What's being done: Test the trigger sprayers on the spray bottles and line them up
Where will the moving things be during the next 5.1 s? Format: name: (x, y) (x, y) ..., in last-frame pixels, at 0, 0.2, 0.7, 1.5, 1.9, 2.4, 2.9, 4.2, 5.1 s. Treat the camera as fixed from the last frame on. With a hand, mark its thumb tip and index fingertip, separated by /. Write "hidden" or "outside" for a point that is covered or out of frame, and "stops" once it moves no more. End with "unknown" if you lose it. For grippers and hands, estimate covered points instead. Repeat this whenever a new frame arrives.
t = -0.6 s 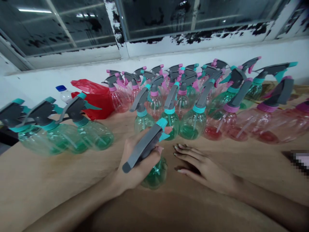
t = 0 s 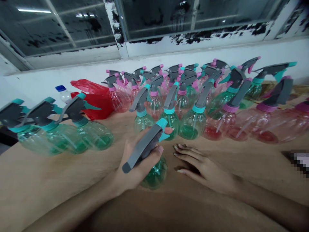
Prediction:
green spray bottle with grey and teal trigger: (150, 155) (150, 155) (150, 155) (111, 140) (117, 124) (116, 123) stops
green spray bottle with grey and teal trigger: (142, 116) (142, 116) (142, 116) (142, 116) (142, 116) (143, 119) (139, 147) (158, 154) (155, 157)
left hand: (161, 145)/(162, 143) (162, 146)/(166, 139) (162, 146)/(167, 138) (117, 126)/(117, 127) (119, 108)/(117, 113) (114, 117)/(106, 103) (132, 172)/(120, 131) (170, 146)/(177, 127) (167, 152)/(176, 147)
right hand: (182, 172)/(174, 156) (182, 171)/(174, 156) (182, 172)/(174, 155) (178, 170)/(172, 157) (155, 139)/(155, 130) (136, 131)/(149, 111) (134, 163)/(149, 142) (190, 177)/(182, 151) (190, 175)/(182, 151)

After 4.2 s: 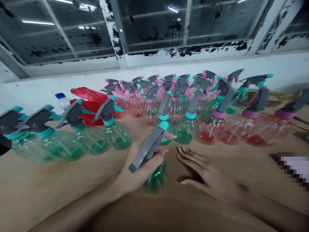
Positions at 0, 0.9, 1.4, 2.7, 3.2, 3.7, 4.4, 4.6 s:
left hand: (164, 150)/(171, 132) (161, 156)/(169, 151) (162, 149)/(165, 142) (162, 151)/(171, 141) unknown

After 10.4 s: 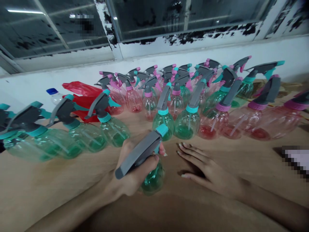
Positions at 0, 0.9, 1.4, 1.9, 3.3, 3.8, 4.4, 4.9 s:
green spray bottle with grey and teal trigger: (147, 161) (143, 144) (139, 124) (137, 118) stops
green spray bottle with grey and teal trigger: (164, 114) (164, 114) (164, 114) (164, 116) (167, 150) (168, 167) (161, 154) (162, 153)
left hand: (157, 155)/(165, 153) (150, 135)/(148, 134) (145, 114)/(142, 106) (119, 156)/(119, 133) (183, 159)/(165, 122) (180, 160)/(192, 148) (172, 148)/(183, 135) (175, 147)/(186, 132)
right hand: (186, 175)/(178, 152) (171, 174)/(166, 151) (133, 140)/(144, 117) (133, 131)/(144, 118) (159, 173)/(166, 143) (173, 204)/(170, 156) (191, 167)/(183, 153) (190, 169)/(183, 152)

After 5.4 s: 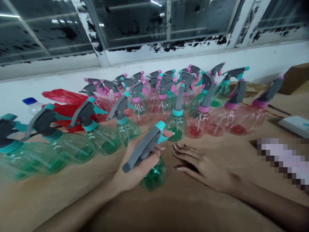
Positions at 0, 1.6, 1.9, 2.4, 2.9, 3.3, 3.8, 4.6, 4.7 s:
left hand: (159, 151)/(168, 135) (158, 147)/(166, 141) (158, 147)/(167, 139) (157, 147)/(165, 147) (157, 147)/(163, 148) (156, 149)/(165, 143) (156, 151)/(164, 149) (158, 147)/(161, 148) (158, 147)/(161, 148)

